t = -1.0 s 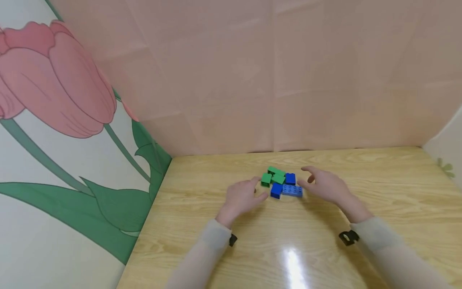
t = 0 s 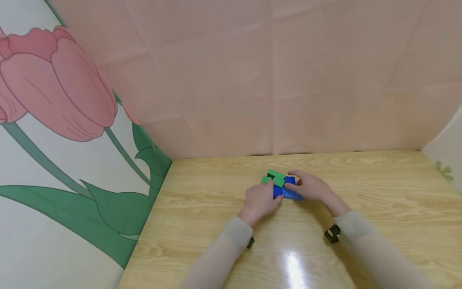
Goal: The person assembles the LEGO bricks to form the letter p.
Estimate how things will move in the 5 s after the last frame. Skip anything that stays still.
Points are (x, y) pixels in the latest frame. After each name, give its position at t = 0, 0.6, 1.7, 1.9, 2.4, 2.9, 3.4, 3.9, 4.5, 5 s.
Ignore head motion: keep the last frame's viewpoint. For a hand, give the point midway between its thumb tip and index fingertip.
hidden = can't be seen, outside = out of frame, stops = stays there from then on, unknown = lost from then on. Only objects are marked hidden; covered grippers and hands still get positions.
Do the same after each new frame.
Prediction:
blue square LEGO brick: (277, 191) (279, 191) (275, 190) (273, 191) (274, 192) (279, 198) (277, 205) stops
blue square LEGO brick: (290, 181) (290, 181) (295, 181) (297, 180) (299, 181) (302, 181) (303, 183) (303, 185) (298, 187) (288, 193)
left hand: (287, 189) (288, 189) (284, 188) (282, 189) (283, 192) (286, 199) (284, 205) stops
right hand: (296, 179) (293, 181) (302, 180) (304, 181) (306, 182) (309, 182) (309, 183) (310, 186) (304, 187) (294, 194)

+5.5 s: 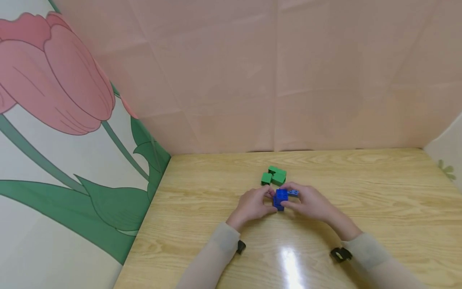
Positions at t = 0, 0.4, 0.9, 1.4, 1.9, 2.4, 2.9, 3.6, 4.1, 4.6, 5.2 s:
right hand: (289, 198) (288, 198) (287, 198) (287, 199) (294, 190) (299, 177) (296, 169) (288, 170) (286, 172) (286, 171) (291, 168)

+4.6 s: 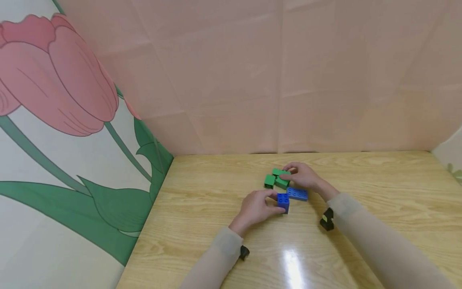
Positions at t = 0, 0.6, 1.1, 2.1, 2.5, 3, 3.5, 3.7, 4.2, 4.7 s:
long green LEGO brick: (282, 173) (286, 171) (290, 173) (289, 187) (291, 191) (290, 194) stops
right hand: (290, 174) (295, 171) (298, 172) (296, 187) (299, 193) (297, 196) stops

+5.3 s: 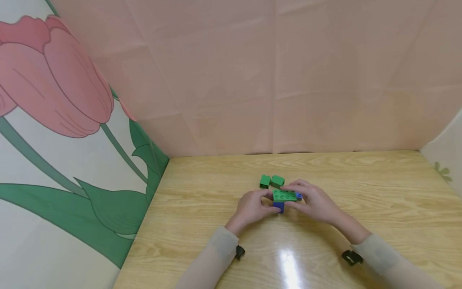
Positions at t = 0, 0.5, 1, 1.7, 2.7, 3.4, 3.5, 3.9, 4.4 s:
green square LEGO brick: (277, 182) (277, 182) (277, 182) (277, 182) (277, 185) (279, 181) (279, 181) (282, 179) (286, 176)
right hand: (293, 198) (300, 188) (298, 178) (291, 176) (283, 185) (285, 181) (286, 181) (289, 180) (293, 176)

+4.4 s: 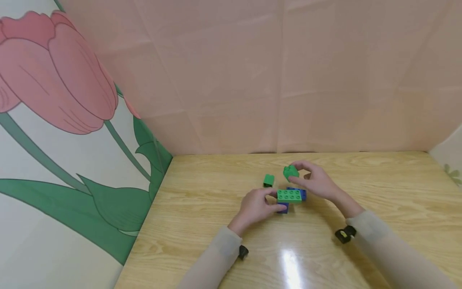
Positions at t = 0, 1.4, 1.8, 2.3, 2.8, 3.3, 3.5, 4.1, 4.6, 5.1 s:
green square LEGO brick: (291, 173) (284, 191) stops
right hand: (298, 173) (294, 192) (292, 193) (291, 195) (292, 193) (291, 193) (292, 192) (298, 177) (294, 174) (287, 176)

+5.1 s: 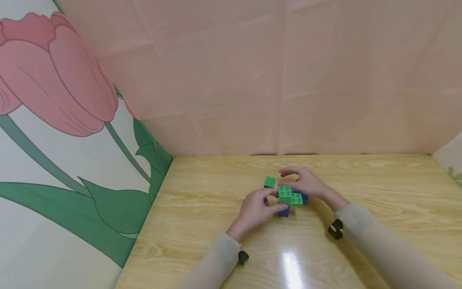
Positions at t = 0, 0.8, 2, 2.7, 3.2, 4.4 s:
green square LEGO brick: (270, 182) (270, 182) (270, 182) (276, 180) (283, 180) (301, 185)
right hand: (288, 177) (282, 181) (281, 183) (288, 182) (293, 181) (310, 187)

